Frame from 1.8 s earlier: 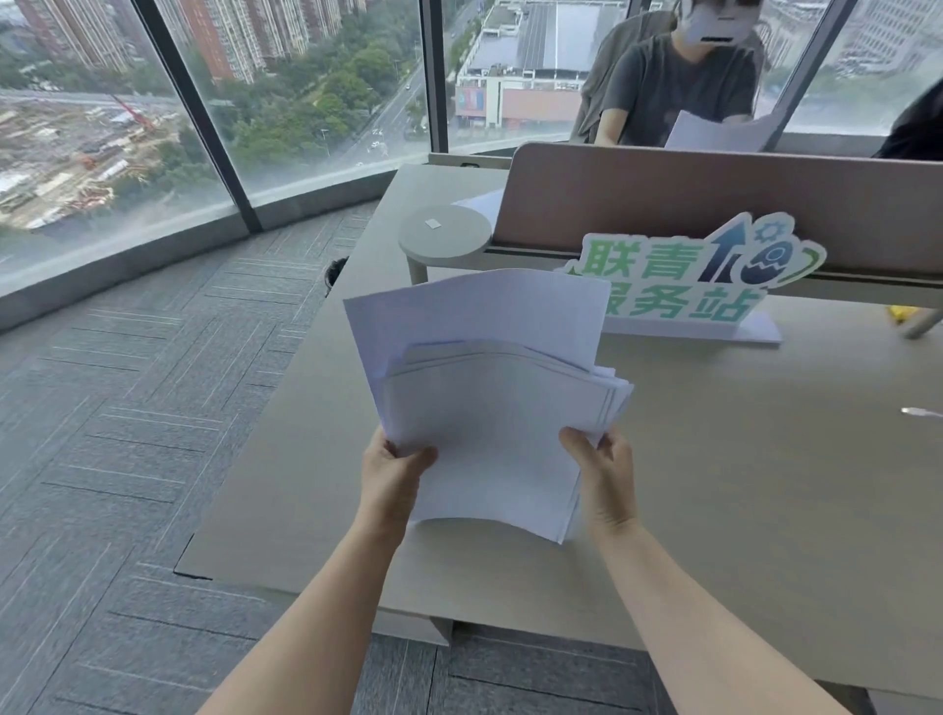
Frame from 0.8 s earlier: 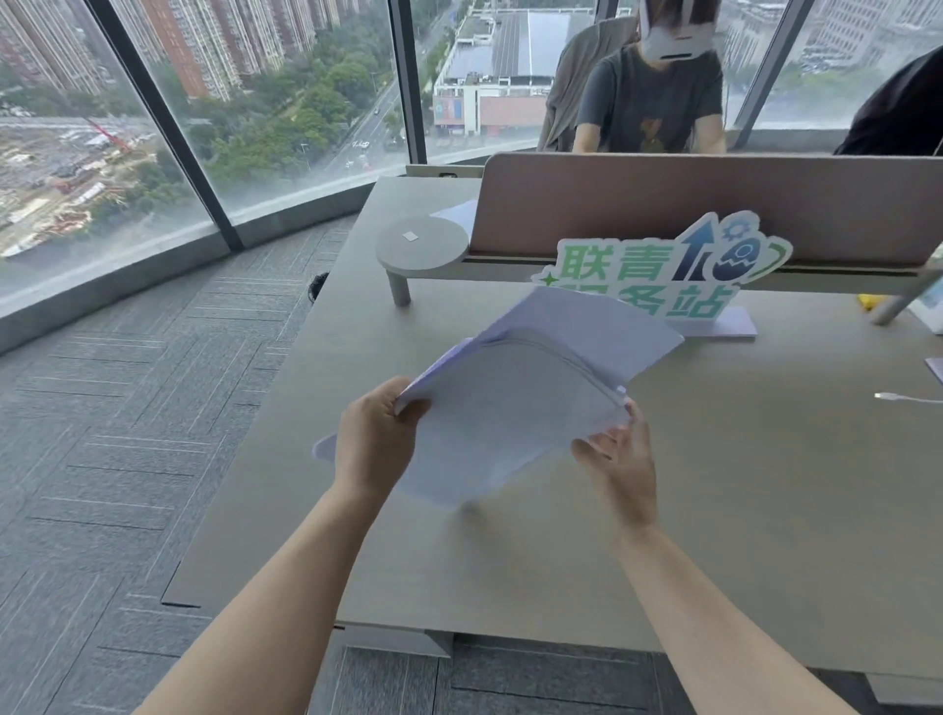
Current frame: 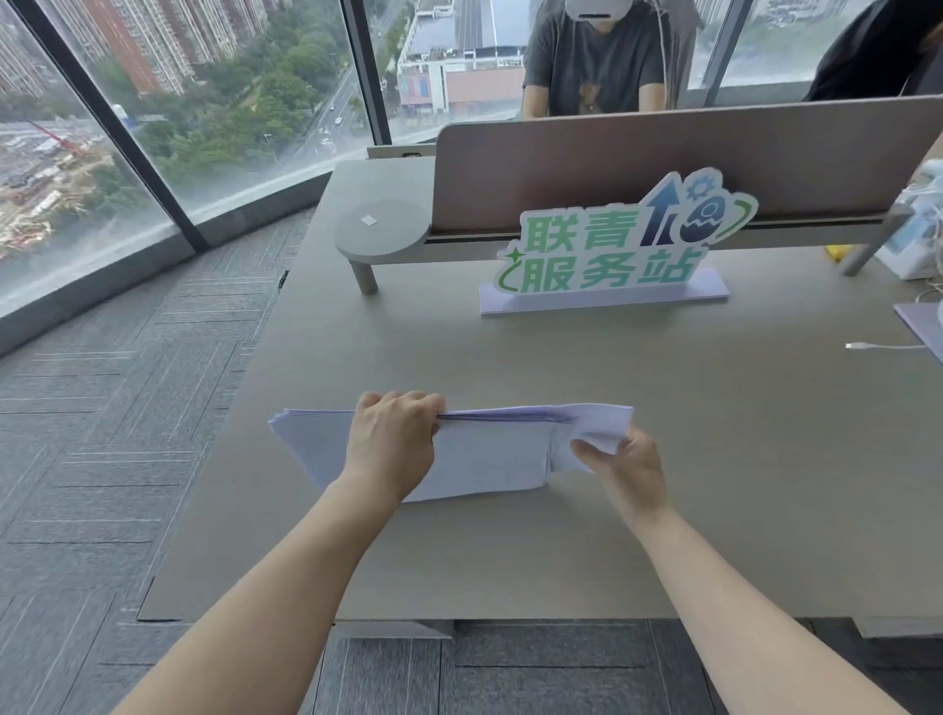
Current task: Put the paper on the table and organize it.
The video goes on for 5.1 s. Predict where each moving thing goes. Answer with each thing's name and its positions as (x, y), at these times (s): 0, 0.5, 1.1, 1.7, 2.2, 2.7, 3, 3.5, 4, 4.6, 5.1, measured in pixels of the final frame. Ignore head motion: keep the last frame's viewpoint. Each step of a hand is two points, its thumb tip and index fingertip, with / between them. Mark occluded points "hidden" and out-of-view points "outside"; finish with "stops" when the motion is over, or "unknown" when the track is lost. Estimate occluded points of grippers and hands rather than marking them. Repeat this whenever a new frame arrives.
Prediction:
stack of white paper: (460, 448) (447, 457) (466, 457) (479, 456) (491, 461) (488, 452) (489, 464) (486, 473) (486, 456) (476, 457) (484, 433)
left hand: (418, 424)/(422, 432) (436, 430)/(438, 426) (372, 425)/(367, 417) (396, 471)/(390, 457) (386, 435)/(362, 403) (375, 412)/(363, 442) (380, 418)/(377, 422) (372, 416)/(380, 415) (359, 477)/(374, 429) (399, 446)/(398, 434) (397, 440)/(395, 427)
right hand: (579, 447)/(574, 430) (531, 461)/(527, 431) (546, 447)/(546, 437) (565, 459)/(558, 446) (605, 423)/(601, 407) (618, 410)/(596, 422) (620, 406)/(597, 410) (633, 387)/(599, 417) (644, 366)/(604, 389) (588, 406)/(594, 390) (573, 426)/(572, 417)

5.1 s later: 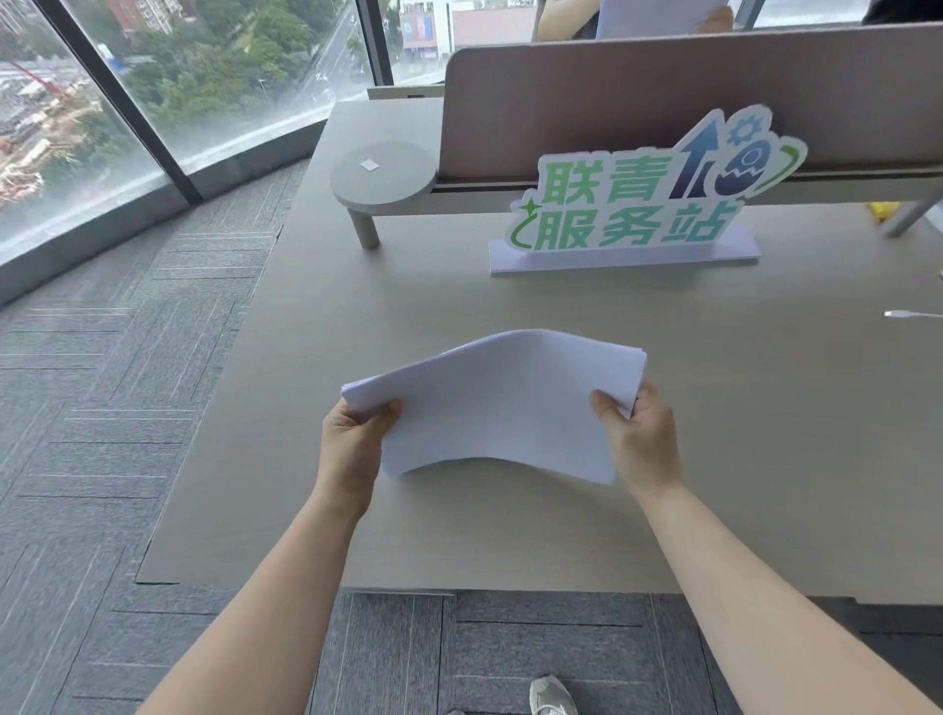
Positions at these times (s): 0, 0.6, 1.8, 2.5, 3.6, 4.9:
stack of white paper: (497, 401) (492, 398) (491, 401) (468, 408) (370, 363) (297, 375)
left hand: (401, 407)/(399, 393) (371, 364)/(375, 373) (407, 418)/(402, 405) (391, 433)/(382, 416) (288, 380)/(290, 376) (236, 388)/(241, 391)
right hand: (594, 395)/(593, 385) (615, 373)/(609, 367) (574, 428)/(570, 418) (588, 375)/(584, 363) (430, 341)/(416, 329) (364, 363)/(367, 374)

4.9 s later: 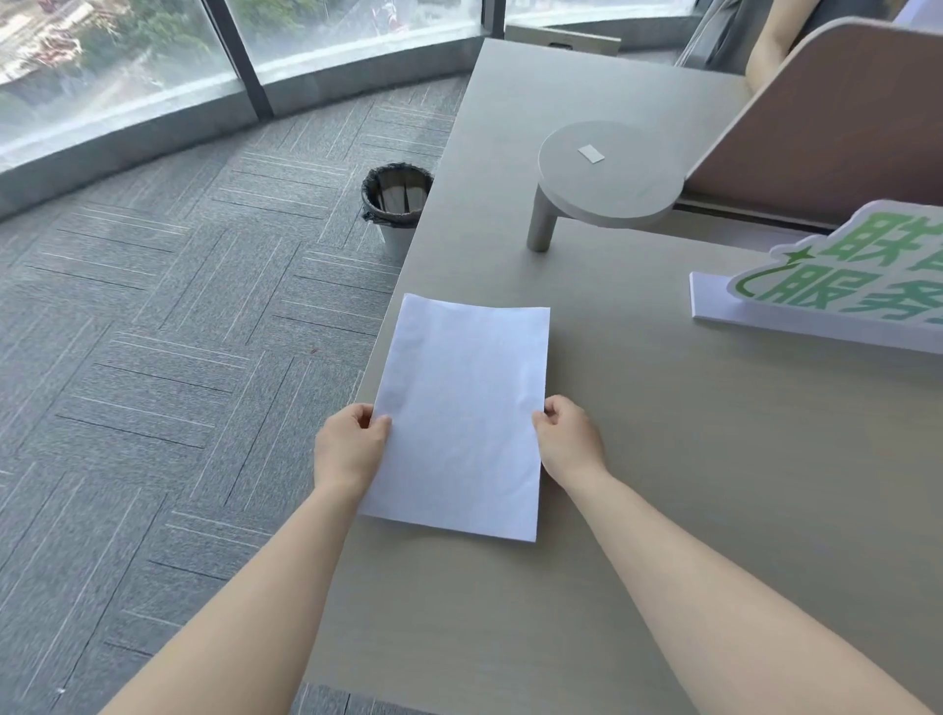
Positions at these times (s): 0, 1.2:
left hand: (384, 419)/(385, 422) (378, 417)/(372, 398)

